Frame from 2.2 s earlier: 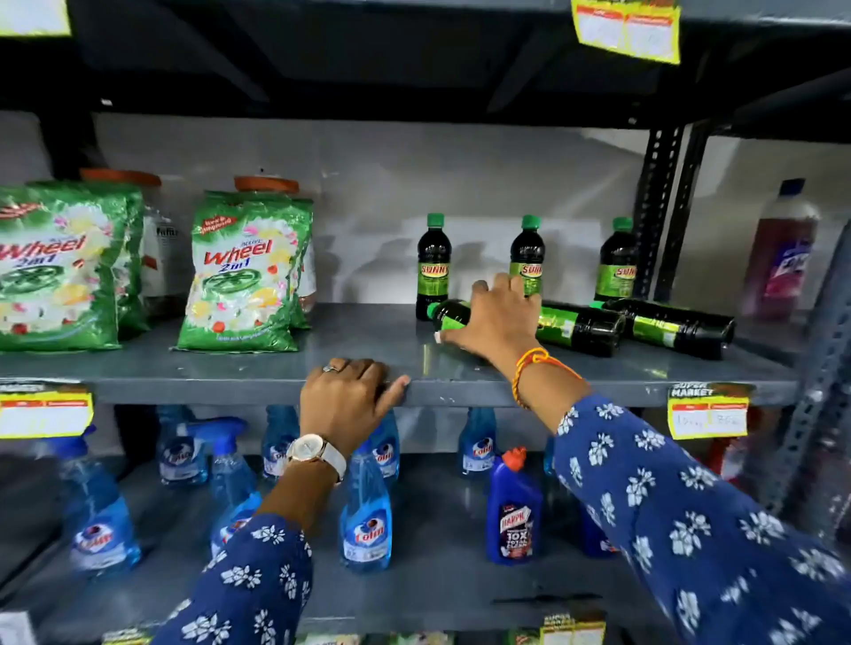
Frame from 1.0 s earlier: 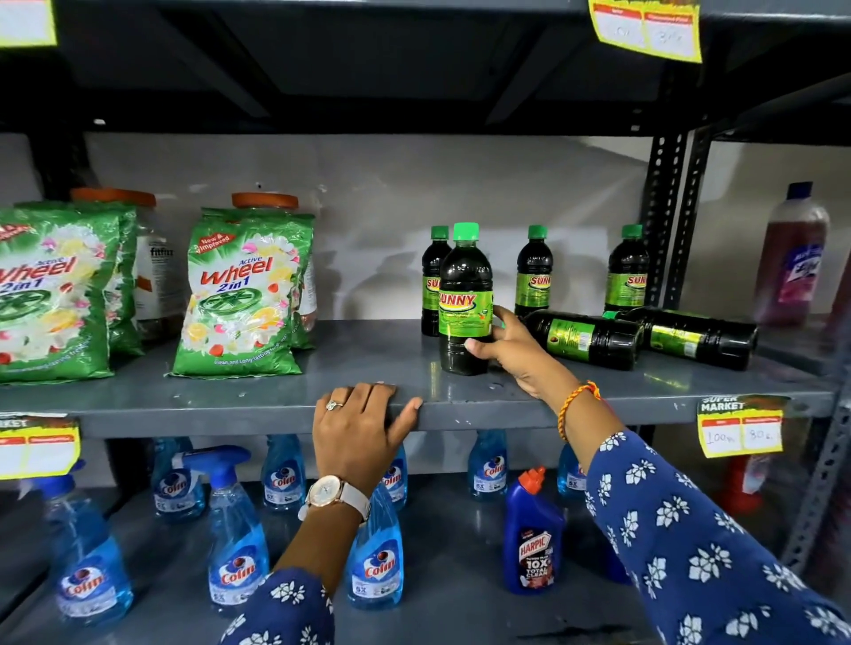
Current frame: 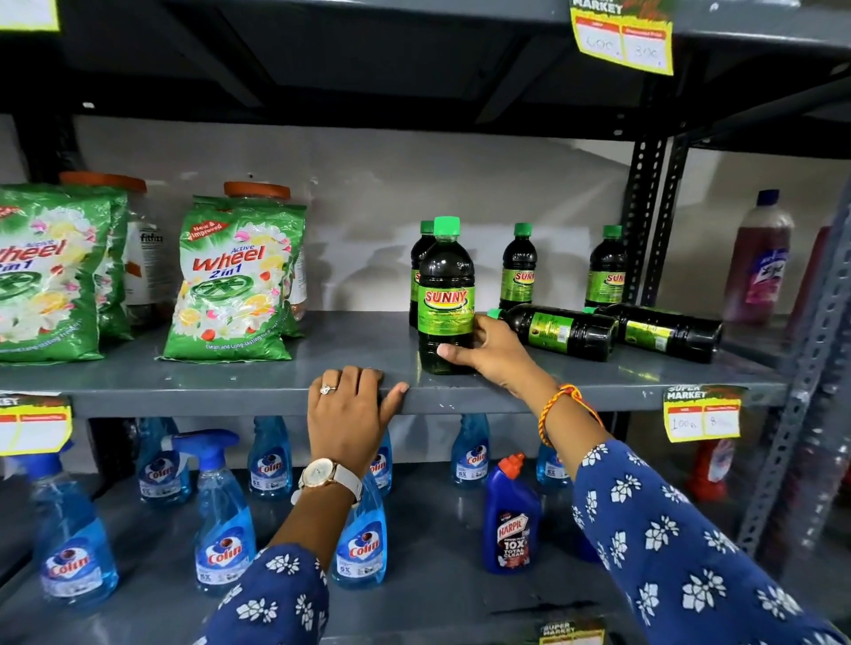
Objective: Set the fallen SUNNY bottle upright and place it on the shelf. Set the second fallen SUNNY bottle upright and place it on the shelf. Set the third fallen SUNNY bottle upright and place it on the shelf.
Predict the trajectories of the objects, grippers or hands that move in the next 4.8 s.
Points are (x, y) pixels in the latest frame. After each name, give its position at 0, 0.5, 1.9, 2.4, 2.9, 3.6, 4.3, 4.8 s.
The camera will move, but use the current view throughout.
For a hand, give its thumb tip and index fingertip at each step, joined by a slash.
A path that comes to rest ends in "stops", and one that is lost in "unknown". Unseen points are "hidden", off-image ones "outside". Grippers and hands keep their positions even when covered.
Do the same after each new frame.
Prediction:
dark SUNNY bottle with green cap: (557, 331) (557, 331) (556, 294) (547, 294) (553, 294) (587, 306) stops
dark SUNNY bottle with green cap: (657, 332) (657, 332) (657, 332) (657, 332) (657, 332) (657, 332) (657, 327) (674, 288)
left hand: (399, 378)/(370, 387) (391, 380)/(373, 377) (568, 372)/(528, 379) (565, 371)/(525, 379) (567, 372)/(527, 381) (584, 383)/(529, 384) (705, 386)/(645, 371) (686, 372)/(643, 382)
right hand: (432, 352)/(442, 327) (438, 355)/(447, 327) (564, 307)/(557, 295) (551, 329)/(547, 310) (542, 327)/(560, 313) (581, 345)/(586, 328) (640, 330)/(672, 315) (679, 297)/(676, 300)

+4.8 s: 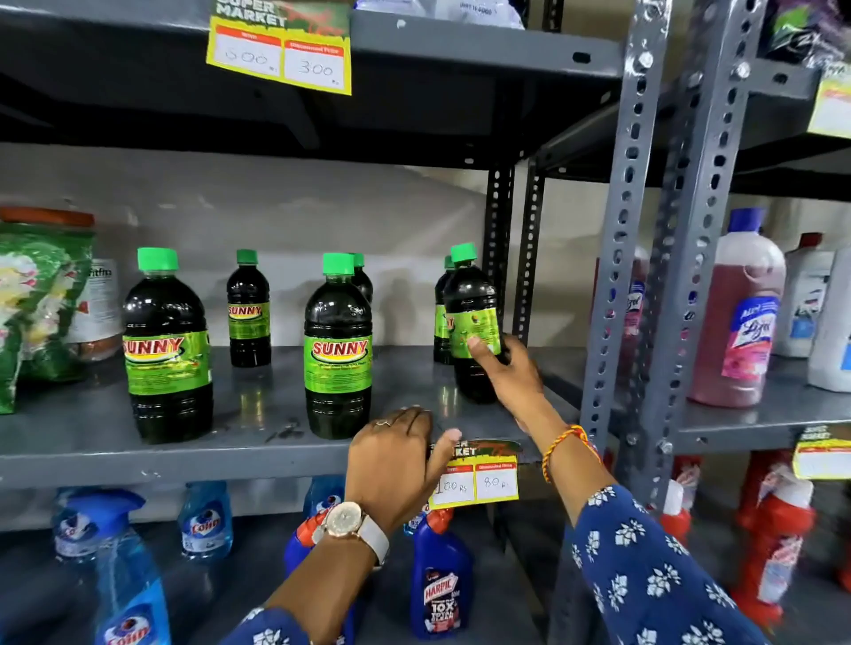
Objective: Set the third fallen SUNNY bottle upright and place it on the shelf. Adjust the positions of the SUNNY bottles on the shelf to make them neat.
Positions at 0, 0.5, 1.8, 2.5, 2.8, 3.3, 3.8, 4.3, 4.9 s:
dark SUNNY bottle with green cap: (473, 327) (464, 336) (463, 340) (474, 349) (457, 344) (473, 350) stops
left hand: (451, 428)/(424, 437) (432, 419)/(429, 436) (436, 423)/(426, 436) (433, 423)/(425, 436) (417, 424)/(412, 417) (223, 399)/(111, 376) (209, 414)/(142, 405) (208, 412)/(139, 405) (377, 393)/(290, 348)
right hand: (468, 338)/(476, 340) (443, 360)/(468, 349) (467, 374)/(473, 358) (483, 390)/(483, 370) (468, 377)/(490, 348) (291, 415)/(369, 373) (301, 427)/(357, 387) (302, 427)/(358, 386) (448, 388)/(526, 347)

